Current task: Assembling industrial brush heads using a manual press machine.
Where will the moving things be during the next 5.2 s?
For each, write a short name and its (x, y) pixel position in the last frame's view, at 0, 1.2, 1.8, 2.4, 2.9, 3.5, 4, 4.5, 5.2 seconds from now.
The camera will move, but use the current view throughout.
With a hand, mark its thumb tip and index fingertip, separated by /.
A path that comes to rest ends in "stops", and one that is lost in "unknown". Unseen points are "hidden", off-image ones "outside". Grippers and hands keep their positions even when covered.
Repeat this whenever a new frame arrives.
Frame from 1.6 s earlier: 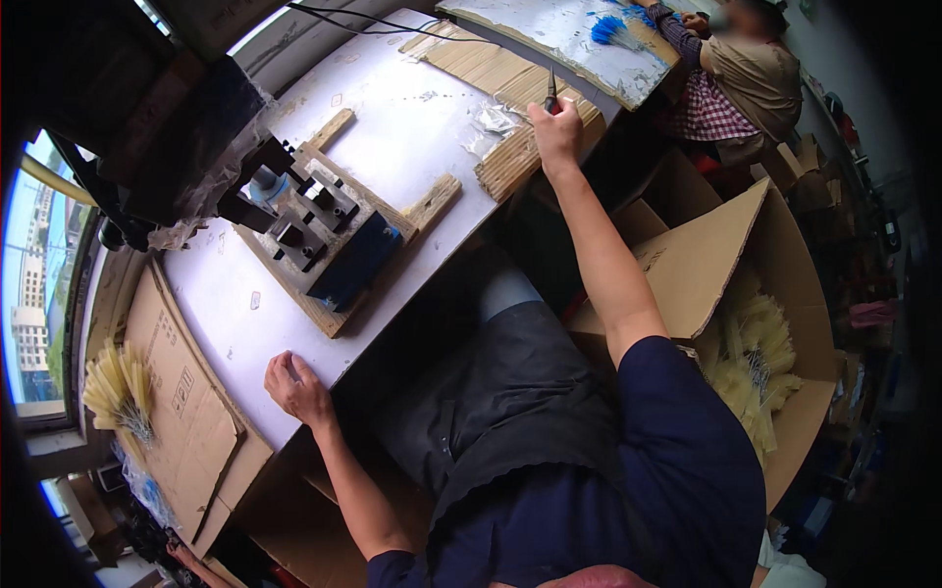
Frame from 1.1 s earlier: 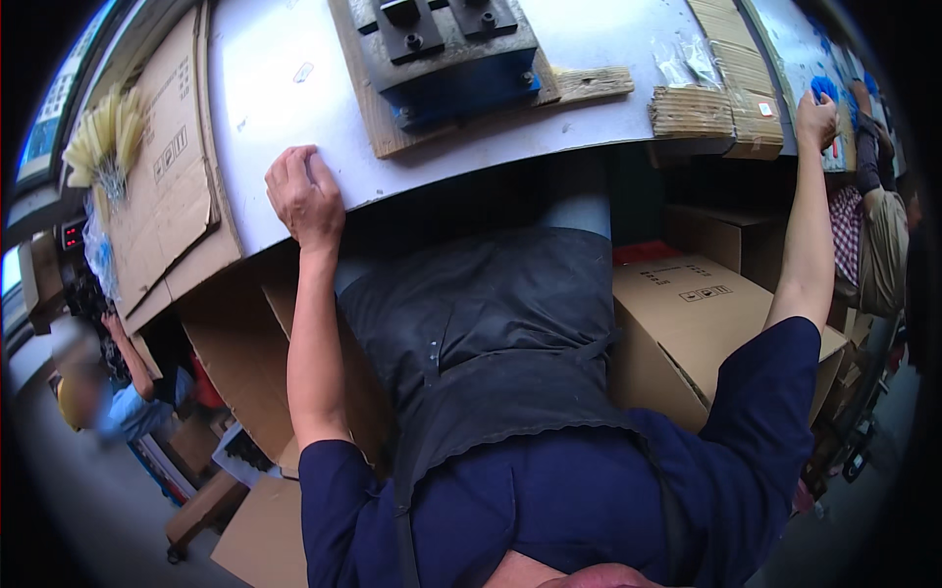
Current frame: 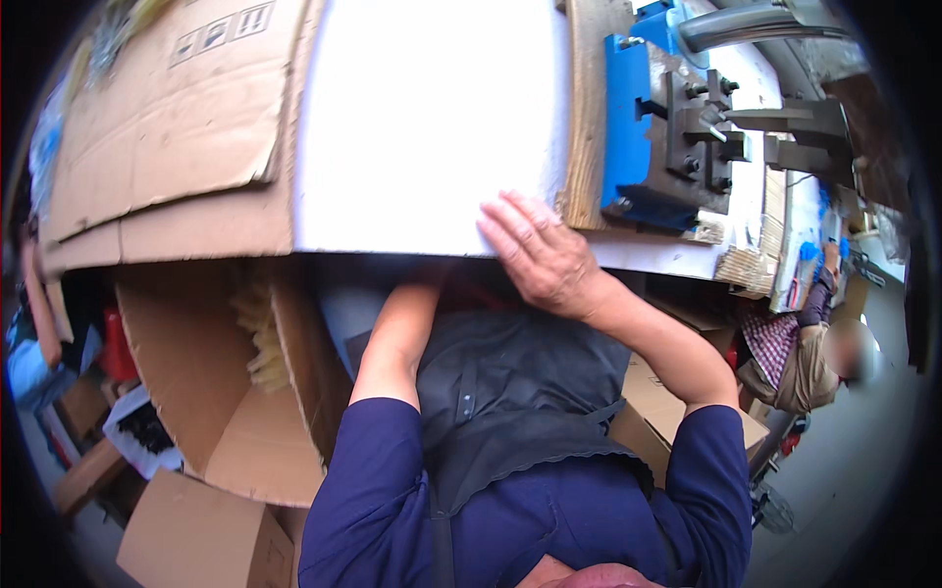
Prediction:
yellow wire-handled brush: hidden hidden hidden (483, 287) (508, 352) (484, 377) (492, 359) (648, 292) (730, 165)
left hand: (525, 218)/(528, 212) (614, 182)/(620, 180) (523, 186)/(530, 180) (477, 290)/(473, 290) (492, 346)/(489, 347) (471, 408)/(475, 356) (497, 364)/(502, 333) (585, 273)/(588, 238) (416, 127)/(414, 109)
right hand: (516, 253)/(493, 219) (515, 277)/(497, 259) (508, 261)/(498, 220) (694, 177)/(723, 146) (528, 338)/(521, 306) (500, 387)/(497, 384) (504, 384)/(511, 373) (639, 324)/(611, 331) (723, 184)/(699, 196)

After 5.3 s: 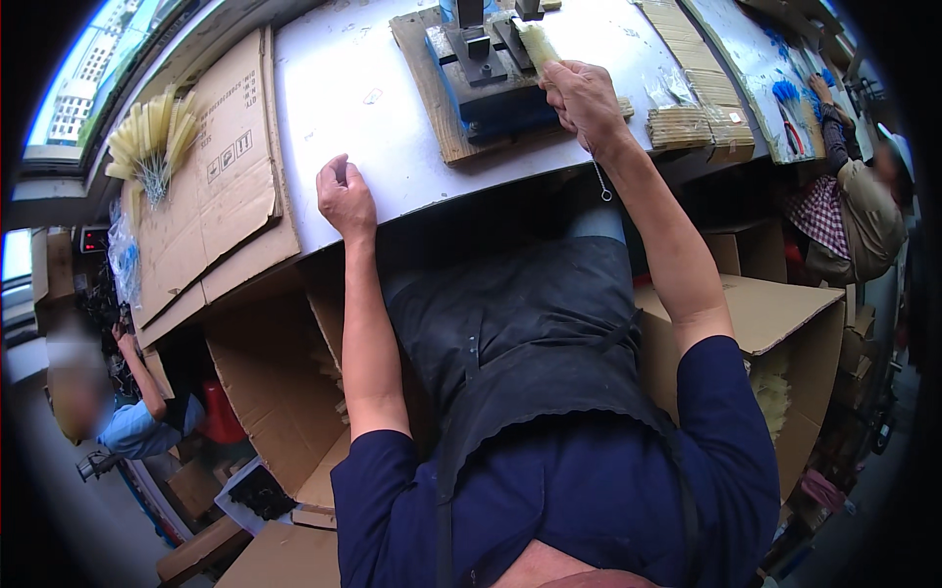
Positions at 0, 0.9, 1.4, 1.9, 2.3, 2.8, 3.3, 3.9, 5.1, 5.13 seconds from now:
yellow wire-handled brush: (539, 47) (548, 54) (542, 42) (546, 46) (544, 43) (537, 64) (476, 149) (455, 229) (430, 230) (432, 232)
left hand: (349, 166)/(345, 158) (350, 162)/(348, 154) (352, 166)/(350, 159) (350, 170)/(347, 163) (353, 166)/(350, 158) (352, 166)/(351, 158) (416, 148)/(451, 130) (405, 204)/(454, 213) (377, 309)/(383, 299) (375, 312)/(379, 303)
right hand: (548, 63)/(545, 85) (560, 56)/(559, 74) (554, 64)/(553, 79) (551, 56)/(551, 77) (552, 61)/(553, 70) (544, 86)/(543, 110) (502, 179)/(512, 184) (479, 245)/(492, 248) (446, 250)/(443, 256) (452, 249)/(450, 255)

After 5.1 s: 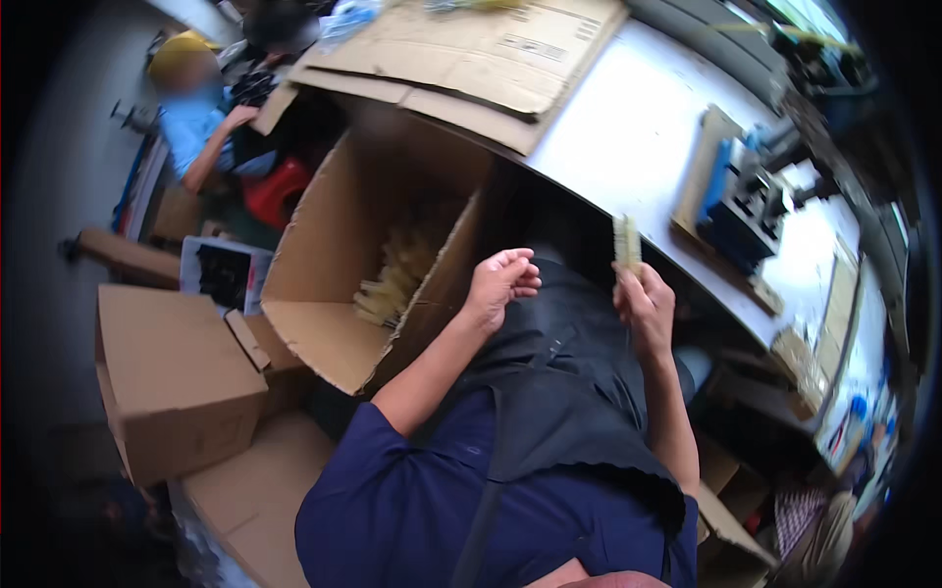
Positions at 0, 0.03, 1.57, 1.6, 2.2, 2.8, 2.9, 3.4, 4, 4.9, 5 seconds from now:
yellow wire-handled brush: (627, 245) (625, 248) (818, 280) (819, 277) (809, 270) stops
open cardboard box of brushes: (380, 257) (380, 257) (372, 243) (368, 242) (379, 256) (364, 262) (361, 258) (373, 245) (331, 199) stops
yellow wire-handled brush: outside outside outside outside outside outside outside outside outside (384, 1) outside
left hand: (519, 252)/(526, 251) (512, 253)/(517, 251) (441, 245)/(435, 232) (442, 246)/(434, 233) (457, 252)/(448, 235) (447, 283)/(438, 278) (449, 285)/(441, 288) (452, 293)/(452, 287) (433, 10)/(416, 4) (379, 20)/(376, 20) (379, 16)/(375, 16)
right hand: (623, 268)/(611, 270) (626, 272)/(614, 274) (807, 293)/(797, 296) (810, 288)/(800, 293) (838, 279)/(838, 272) (617, 211)/(612, 201) (594, 198)/(593, 183) (544, 184)/(546, 151) (541, 193)/(538, 151) (548, 203)/(543, 157) (549, 201)/(545, 155)

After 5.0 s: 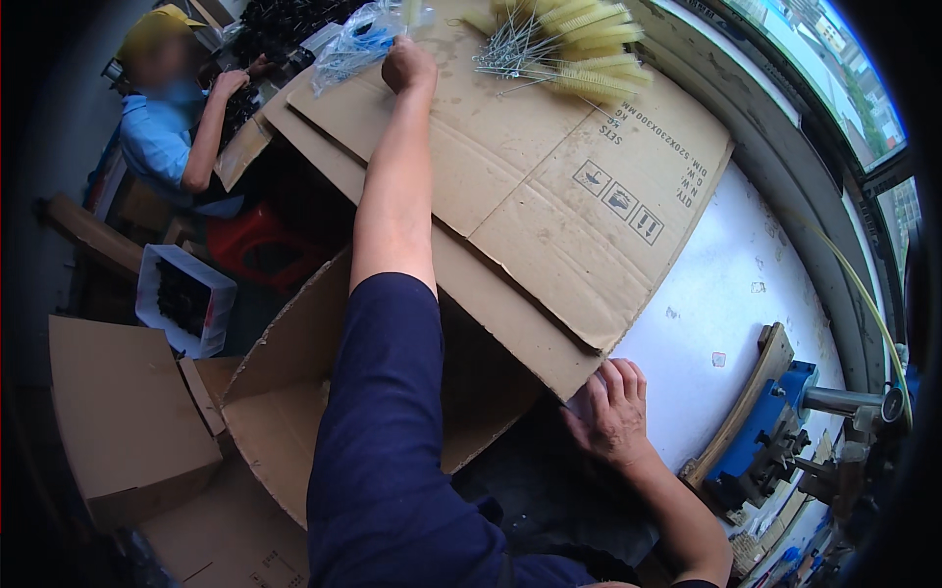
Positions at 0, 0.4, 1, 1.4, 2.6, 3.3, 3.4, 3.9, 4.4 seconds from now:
bunch of yellow brushes: (564, 40) (573, 35) (580, 50) (587, 48) (704, 295) (712, 367) (710, 377) (771, 413) (761, 448)
left hand: (414, 46)/(409, 44) (537, 33)/(494, 8) (547, 54)/(509, 42) (547, 37)/(501, 24) (648, 309)/(601, 275) (686, 383)/(682, 344) (690, 388)/(688, 350) (662, 366)/(679, 325) (652, 353)/(667, 346)
right hand: (573, 415)/(590, 371) (568, 414)/(586, 370) (563, 414)/(582, 371) (565, 409)/(582, 370) (644, 333)/(632, 314) (679, 390)/(669, 356) (656, 392)/(665, 358) (674, 376)/(715, 353) (651, 339)/(692, 334)

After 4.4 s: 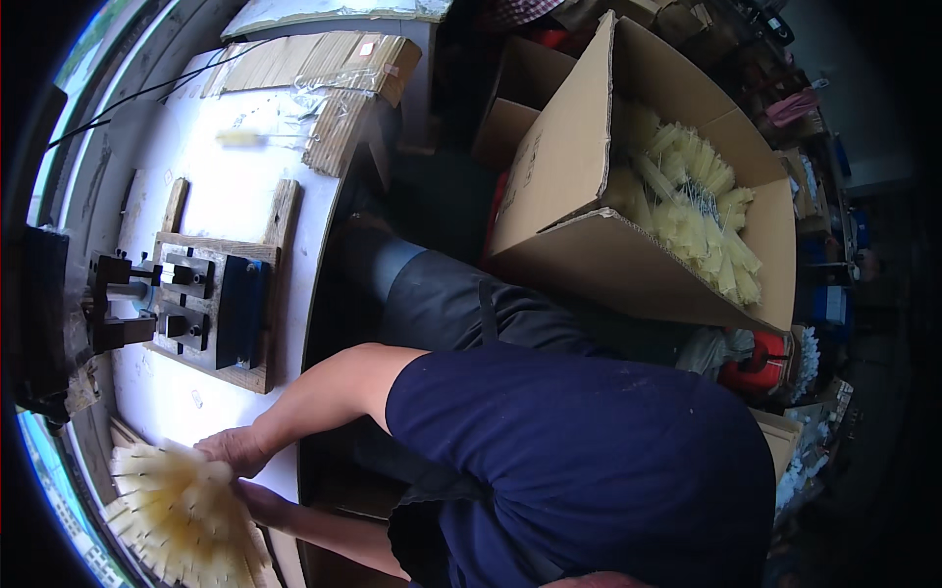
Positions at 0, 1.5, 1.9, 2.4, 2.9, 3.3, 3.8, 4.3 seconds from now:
bunch of yellow brushes: (184, 514) (197, 460) (219, 464) (237, 472) (258, 498) (230, 467) (218, 453) (207, 464)
yellow wire-handled brush: hidden hidden hidden (215, 405) (183, 387) (261, 381) (306, 416) (212, 334)
left hand: (236, 459)/(226, 441) (329, 224)/(342, 203) (272, 443)/(271, 432) (296, 457)/(288, 441) (322, 496)/(298, 465) (286, 445)/(281, 433) (274, 439)/(269, 424) (257, 447)/(254, 432)
right hand: (229, 482)/(203, 477) (251, 468)/(237, 443) (248, 408)/(249, 400) (216, 398)/(229, 403) (200, 399)/(219, 409) (280, 382)/(308, 399) (320, 415)/(351, 421) (221, 326)/(255, 355)

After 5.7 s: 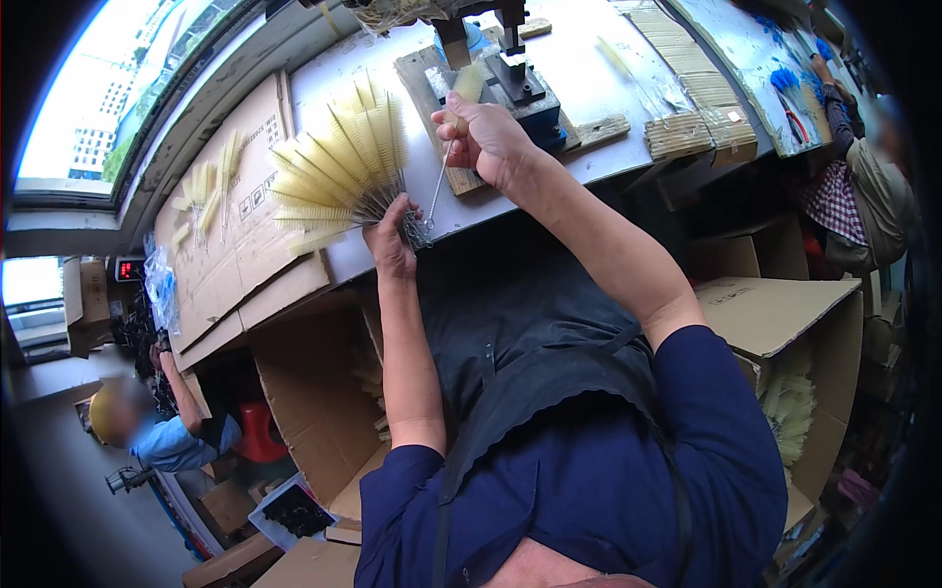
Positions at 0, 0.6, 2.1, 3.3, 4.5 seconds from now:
yellow wire-handled brush: (467, 87) (522, 78) (520, 83) (595, 58) (595, 58)
left hand: (406, 199)/(396, 192) (400, 200)/(394, 194) (393, 202)/(393, 200) (389, 213)/(400, 201) (404, 205)/(415, 196)
right hand: (452, 92)/(443, 118) (544, 92)/(538, 109) (527, 98)/(531, 102) (539, 100)/(533, 102) (459, 87)/(442, 108)

